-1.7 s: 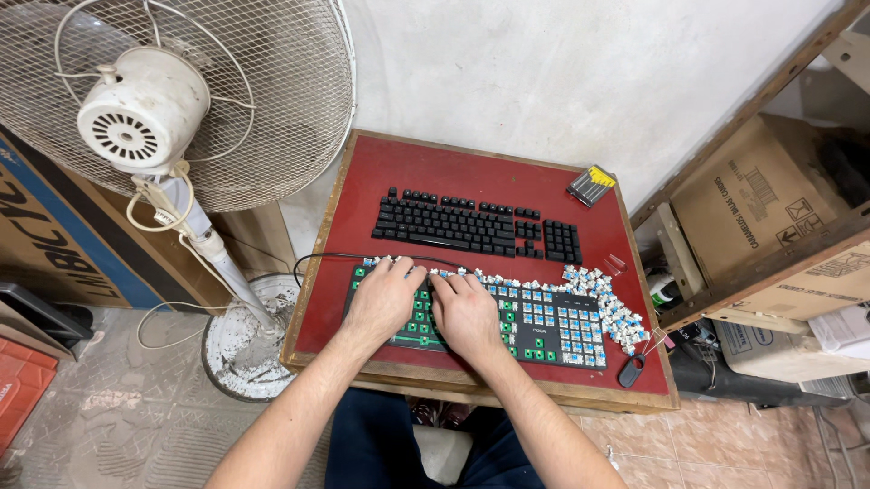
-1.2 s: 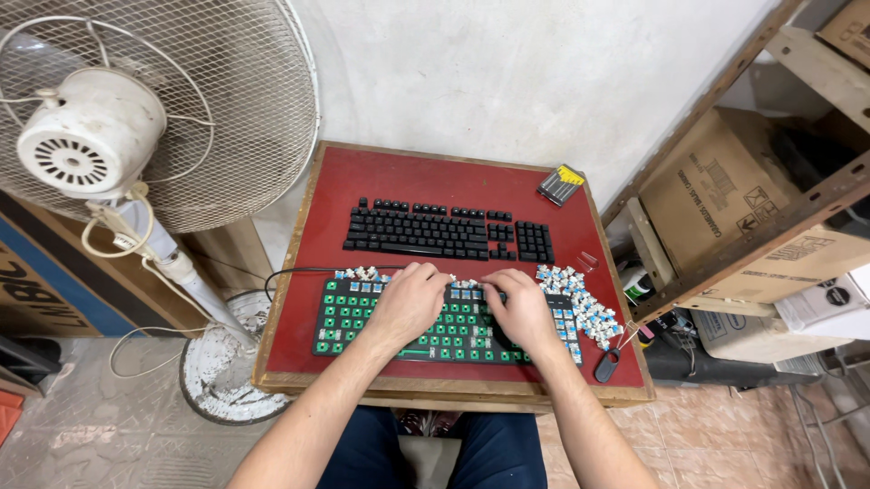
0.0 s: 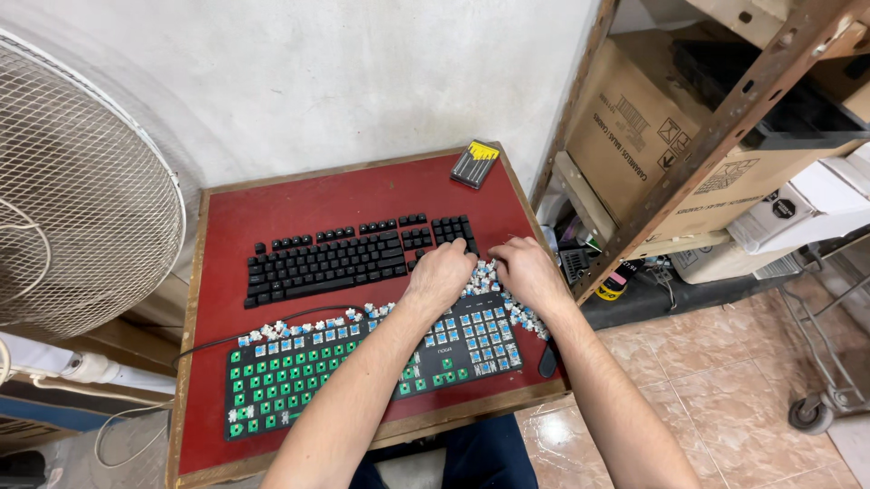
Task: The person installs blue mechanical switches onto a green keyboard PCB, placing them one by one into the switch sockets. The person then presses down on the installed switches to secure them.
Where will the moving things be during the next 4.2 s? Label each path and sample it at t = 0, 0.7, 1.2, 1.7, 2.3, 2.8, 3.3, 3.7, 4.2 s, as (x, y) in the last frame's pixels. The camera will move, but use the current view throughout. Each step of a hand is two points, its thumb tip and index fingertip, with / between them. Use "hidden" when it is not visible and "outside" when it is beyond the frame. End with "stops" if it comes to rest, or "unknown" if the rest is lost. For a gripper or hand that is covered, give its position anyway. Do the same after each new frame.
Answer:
blue mechanical switch: hidden (462, 287) (439, 350) (448, 369) (446, 368) (441, 373) (436, 378) stops
blue mechanical switch: hidden (476, 280) (463, 350) (467, 368) (465, 368) stops
left hand: (458, 270)/(463, 269) (449, 311)/(457, 299) (433, 370)/(438, 362) (442, 381)/(443, 377) (441, 377)/(445, 376) (445, 380)/(438, 378) (478, 287)/(479, 280) (480, 261)/(481, 264) (484, 267)/(486, 268)
right hand: (500, 262)/(492, 253) (477, 291)/(471, 277) (462, 360)/(456, 353) (469, 380)/(468, 375) (467, 380)/(465, 377) (474, 392)/(460, 377) (519, 299)/(510, 291) (513, 264)/(506, 250) (507, 268)/(501, 257)

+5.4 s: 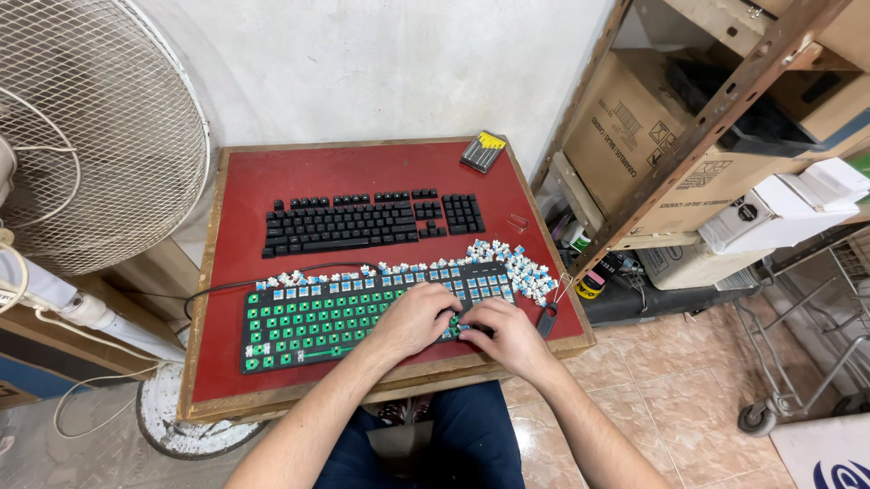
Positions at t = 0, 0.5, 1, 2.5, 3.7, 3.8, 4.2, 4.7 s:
blue mechanical switch: hidden hidden hidden (545, 286) (455, 288) (436, 287) (405, 291) (407, 300)
blue mechanical switch: hidden hidden hidden (564, 283) (479, 299) (459, 301) (423, 287) (416, 290)
left hand: (450, 314)/(456, 312) (453, 321)/(458, 322) (453, 321)/(459, 319) (540, 303)/(536, 298) (451, 297)/(459, 286) (433, 296)/(442, 283) (404, 298)/(409, 284) (407, 306)/(407, 295)
right hand: (461, 334)/(458, 324) (459, 330)/(459, 327) (459, 328)/(459, 328) (568, 288)/(562, 272) (484, 305)/(472, 292) (461, 306)/(453, 294) (429, 290)/(418, 280) (421, 290)/(417, 287)

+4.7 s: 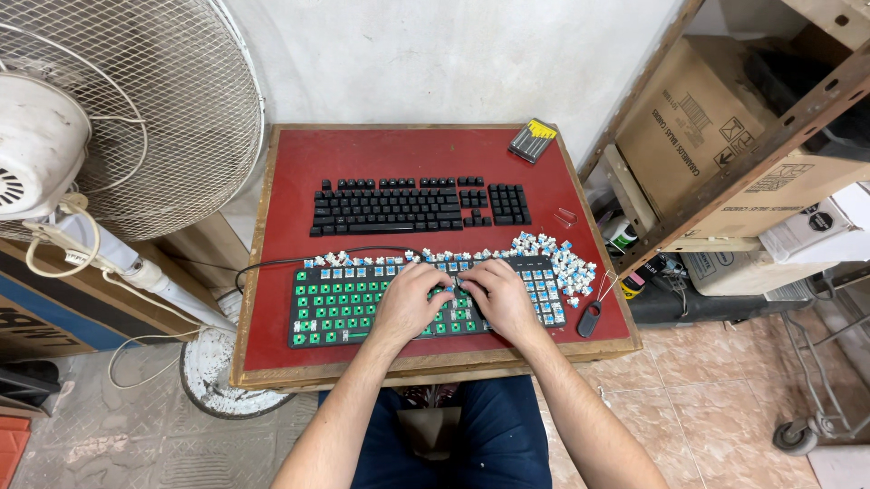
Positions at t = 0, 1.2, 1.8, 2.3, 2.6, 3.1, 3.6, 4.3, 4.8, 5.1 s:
left hand: (449, 295)/(450, 284) (449, 290)/(443, 293) (449, 292)/(445, 293) (448, 294)/(444, 292) (449, 293)/(443, 294) (446, 288)/(441, 290) (446, 295)/(442, 297) (501, 296)/(497, 295) (576, 309)/(575, 301) (572, 303)/(572, 299)
right hand: (465, 280)/(460, 277) (462, 280)/(462, 279) (463, 281)/(466, 280) (462, 279)/(460, 278) (463, 281)/(460, 278) (462, 280)/(461, 277) (463, 281)/(462, 279) (520, 290)/(516, 285) (592, 302)/(595, 293) (586, 300)/(591, 291)

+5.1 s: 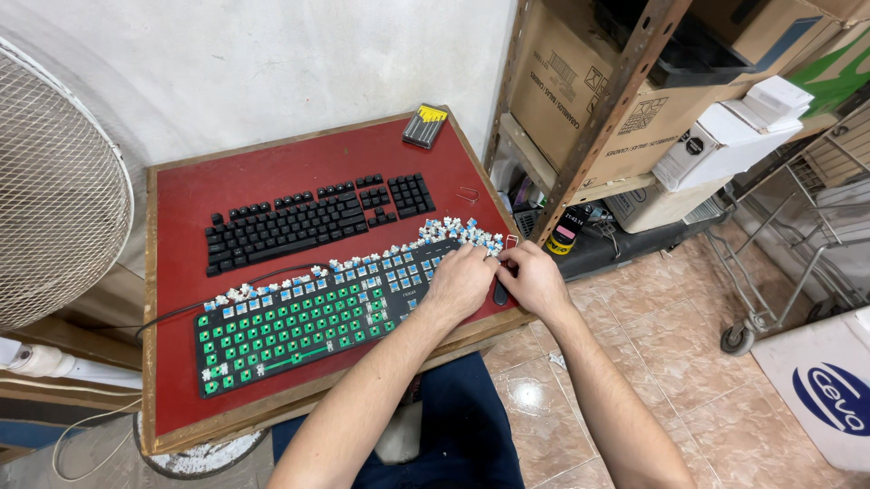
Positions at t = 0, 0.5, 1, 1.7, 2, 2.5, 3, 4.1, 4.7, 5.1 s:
blue mechanical switch: hidden (496, 259) (465, 267) (350, 284) (354, 290) (353, 292) hidden hidden hidden hidden
blue mechanical switch: (499, 259) (505, 256) (481, 257) (370, 291) (367, 292) (368, 292) (369, 293) hidden hidden hidden
blue mechanical switch: hidden hidden hidden hidden hidden hidden hidden hidden (444, 228) (383, 255)
blue mechanical switch: hidden hidden hidden hidden hidden hidden hidden (488, 235) (459, 229) (401, 260)
left hand: (488, 274)/(486, 270) (496, 271)/(494, 273) (463, 274)/(468, 268) (346, 286)/(354, 274) (348, 292)/(351, 289) (347, 292)/(352, 290) (347, 292)/(349, 291) (469, 224)/(469, 223) (440, 238)/(446, 220) (381, 265)/(386, 247)
right hand: (497, 269)/(500, 259) (502, 263)/(507, 250) (481, 263)/(480, 248) (377, 288)/(370, 287) (373, 291)/(369, 288) (376, 290)/(375, 290) (390, 299)/(371, 296) (492, 237)/(484, 228) (464, 237)/(458, 221) (404, 269)/(395, 254)

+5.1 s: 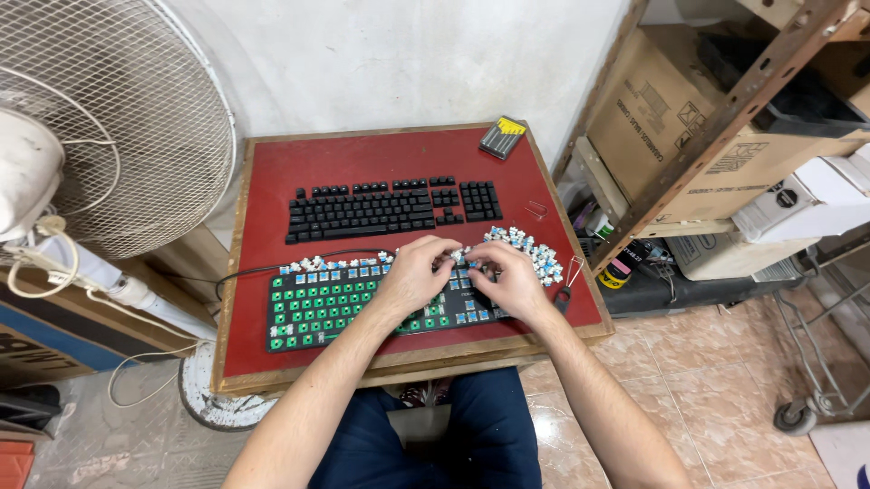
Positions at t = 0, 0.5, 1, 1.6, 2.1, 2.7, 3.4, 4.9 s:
blue mechanical switch: (455, 255) (399, 278) (397, 281) (397, 282) hidden hidden hidden hidden
blue mechanical switch: (472, 264) (414, 277) (407, 278) (404, 278) hidden hidden hidden hidden
blue mechanical switch: hidden hidden hidden hidden hidden hidden (506, 239) (379, 284)
blue mechanical switch: hidden hidden hidden hidden hidden hidden (514, 233) (389, 282)
left hand: (451, 265)/(460, 249) (396, 280)/(400, 273) (396, 284)/(396, 281) (397, 285)/(395, 284) (400, 286)/(394, 286) (482, 242)/(479, 242) (498, 239)/(500, 234) (376, 290)/(380, 282)
right hand: (472, 272)/(468, 256) (420, 277)/(411, 270) (406, 281)/(412, 279) (407, 286)/(412, 282) (405, 290)/(407, 289) (516, 238)/(513, 231) (515, 232)/(510, 224) (392, 284)/(389, 281)

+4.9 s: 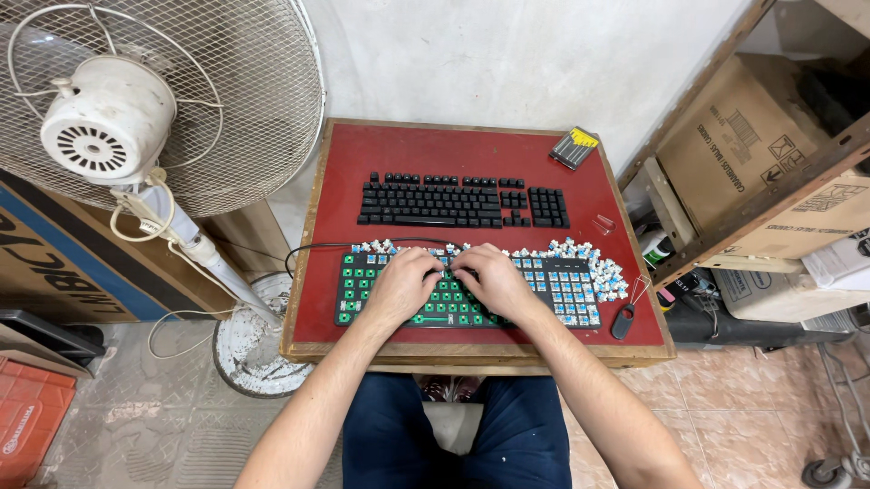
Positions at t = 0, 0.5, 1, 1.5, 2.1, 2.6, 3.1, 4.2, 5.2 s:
blue mechanical switch: hidden hidden hidden hidden hidden hidden (538, 248) (426, 268) (418, 270)
blue mechanical switch: hidden hidden hidden hidden hidden hidden (560, 247) (445, 269) (427, 271)
left hand: (437, 277)/(441, 270) (435, 275)/(440, 271) (435, 274)/(437, 272) (437, 275)/(432, 277) (535, 245)/(536, 243) (555, 246)/(553, 244) (538, 254)/(536, 248) (424, 272)/(427, 266) (419, 275)/(413, 277)
right hand: (455, 273)/(452, 269) (449, 274)/(448, 272) (447, 273)/(451, 276) (446, 278)/(449, 276) (567, 248)/(565, 239) (570, 245)/(564, 241) (567, 250)/(560, 240) (446, 270)/(446, 267) (428, 276)/(434, 275)

